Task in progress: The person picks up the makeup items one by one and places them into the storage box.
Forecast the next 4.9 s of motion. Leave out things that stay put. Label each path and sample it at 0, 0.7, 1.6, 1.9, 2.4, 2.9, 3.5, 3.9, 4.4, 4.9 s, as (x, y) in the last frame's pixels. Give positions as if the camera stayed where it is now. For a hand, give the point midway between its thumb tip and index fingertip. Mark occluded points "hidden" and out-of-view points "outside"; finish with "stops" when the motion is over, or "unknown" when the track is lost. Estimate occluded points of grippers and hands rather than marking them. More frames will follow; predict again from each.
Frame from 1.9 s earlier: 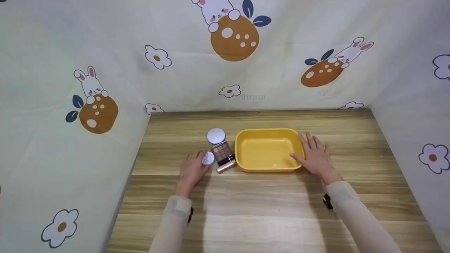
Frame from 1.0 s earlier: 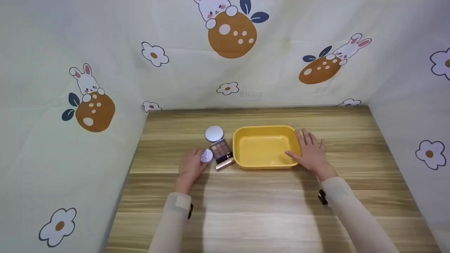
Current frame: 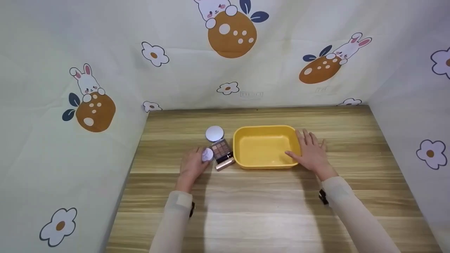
small round pink patterned compact: (206, 155) (205, 152) (206, 149) (207, 147) (210, 142) (213, 138) (221, 133) (229, 130) (235, 129) (242, 129)
left hand: (205, 157) (204, 155) (205, 150) (206, 148) (209, 144) (212, 140) (220, 135) (228, 132) (234, 130) (241, 131)

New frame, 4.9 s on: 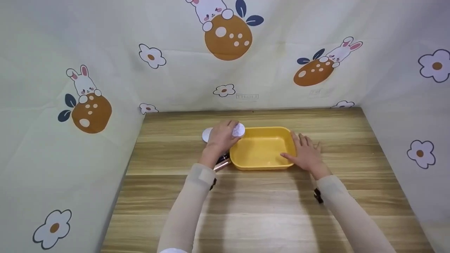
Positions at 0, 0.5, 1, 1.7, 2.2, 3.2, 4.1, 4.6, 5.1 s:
small round pink patterned compact: (238, 130) (243, 131) (250, 133) (258, 134) (264, 135) (274, 140) (278, 142) stops
left hand: (237, 132) (243, 133) (249, 135) (258, 136) (263, 137) (273, 143) (277, 144) (278, 141) (277, 139)

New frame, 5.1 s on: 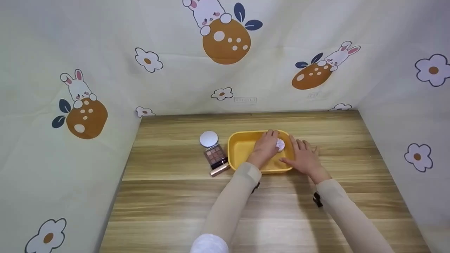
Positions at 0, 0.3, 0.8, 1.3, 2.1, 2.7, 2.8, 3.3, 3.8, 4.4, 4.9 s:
left hand: (276, 142) (274, 138) (262, 135) (244, 128) (221, 126) (211, 133) (211, 135) (209, 139) (209, 144) (205, 141) (205, 143)

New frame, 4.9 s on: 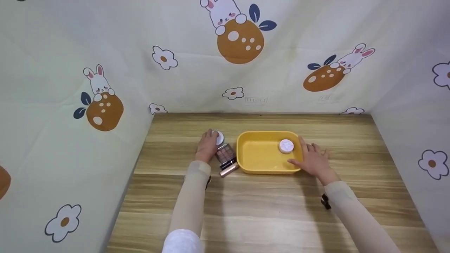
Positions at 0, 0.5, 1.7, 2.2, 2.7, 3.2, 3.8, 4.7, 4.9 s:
larger round silver-white compact: (216, 138) (214, 139) (234, 127) (245, 130) (257, 133) (266, 139) (272, 144) (271, 151) (271, 151)
left hand: (214, 142) (213, 141) (233, 130) (242, 133) (253, 137) (263, 143) (269, 148) (268, 153) (268, 152)

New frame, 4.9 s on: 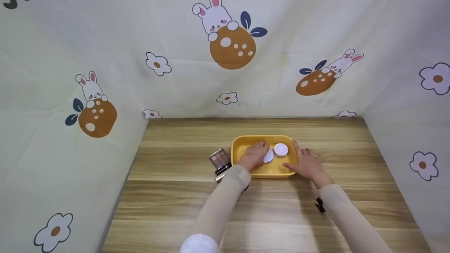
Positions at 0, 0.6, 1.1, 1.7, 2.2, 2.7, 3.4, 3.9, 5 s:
left hand: (263, 156) (264, 151) (263, 153) (263, 152) (252, 146) (240, 141) (223, 154) (219, 165) (220, 169)

